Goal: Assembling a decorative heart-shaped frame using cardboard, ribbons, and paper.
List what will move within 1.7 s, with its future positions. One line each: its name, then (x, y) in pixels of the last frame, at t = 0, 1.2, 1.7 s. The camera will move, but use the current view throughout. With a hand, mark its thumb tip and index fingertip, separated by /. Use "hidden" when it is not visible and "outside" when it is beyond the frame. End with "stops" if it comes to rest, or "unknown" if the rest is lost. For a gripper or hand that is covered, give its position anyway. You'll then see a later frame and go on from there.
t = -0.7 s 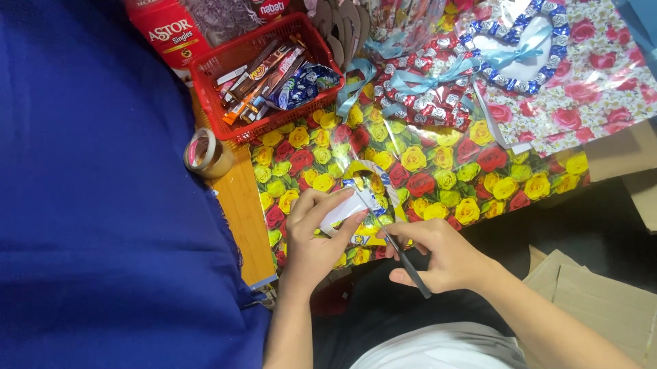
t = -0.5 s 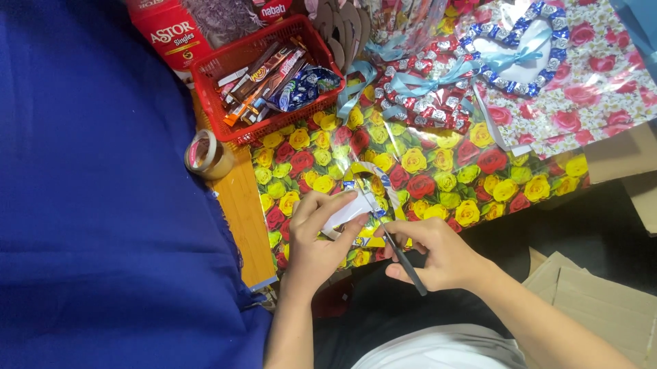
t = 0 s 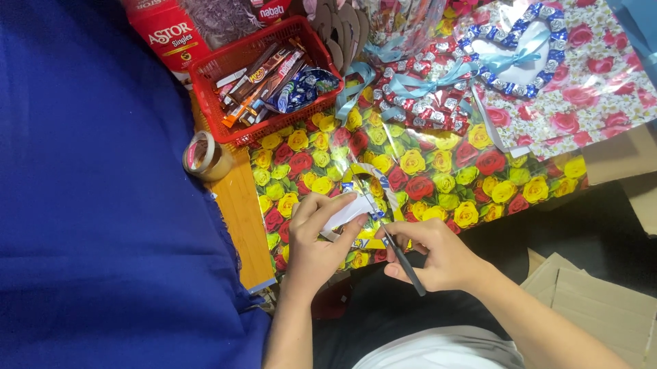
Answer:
black-handled scissors: (394, 247) (391, 244) (380, 226)
white paper strip: (347, 213) (340, 210) (337, 204)
left hand: (366, 219)/(357, 195) (359, 213)/(348, 193) (352, 208)/(342, 190)
right hand: (383, 269)/(378, 245) (378, 258)/(372, 240) (373, 253)/(373, 228)

